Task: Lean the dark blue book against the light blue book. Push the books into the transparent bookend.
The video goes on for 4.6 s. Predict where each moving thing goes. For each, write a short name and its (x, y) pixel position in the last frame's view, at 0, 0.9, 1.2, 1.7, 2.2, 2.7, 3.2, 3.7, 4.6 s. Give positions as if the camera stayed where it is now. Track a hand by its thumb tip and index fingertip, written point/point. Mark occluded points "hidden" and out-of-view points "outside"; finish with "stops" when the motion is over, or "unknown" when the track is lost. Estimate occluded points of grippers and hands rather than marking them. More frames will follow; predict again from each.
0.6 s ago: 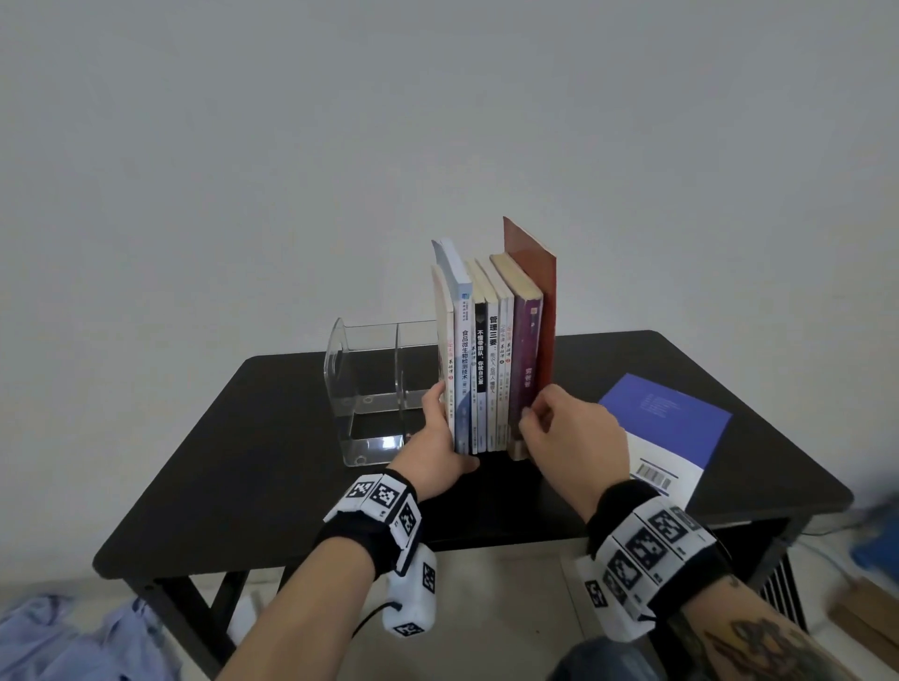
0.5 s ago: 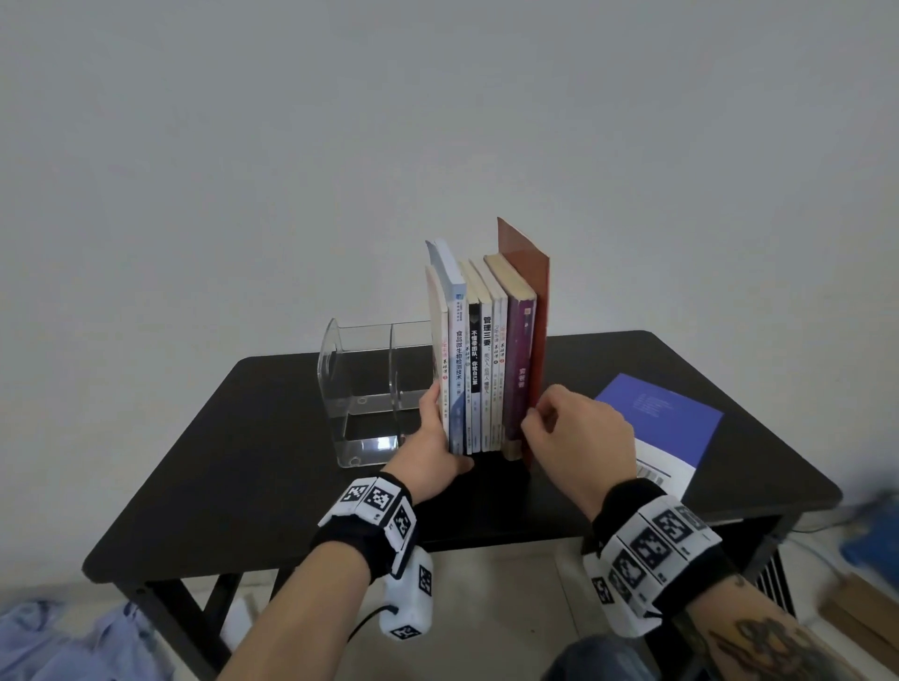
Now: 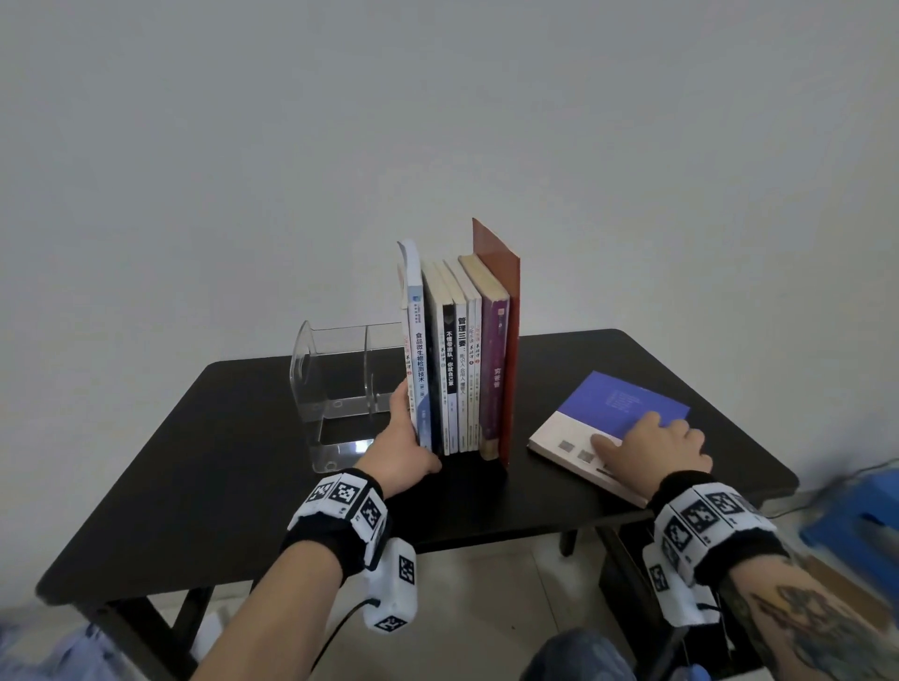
dark blue and white book: (607, 428) (604, 354) (672, 156) (489, 218) (407, 318) (411, 352) (410, 359) stops
left hand: (437, 466)/(412, 377) (448, 465)/(414, 381) (445, 466)/(414, 381) (444, 464)/(413, 390) (458, 446)/(425, 408) (444, 452)/(414, 400) (419, 456)/(413, 387) (422, 447)/(415, 392) (354, 426)/(345, 385)
right hand: (597, 437)/(649, 432) (621, 345)/(637, 345) (588, 249)/(590, 248) (422, 313)/(436, 336) (394, 392)/(414, 355) (401, 428)/(419, 402) (437, 458)/(452, 455) (430, 460)/(441, 456) (466, 412)/(480, 384)

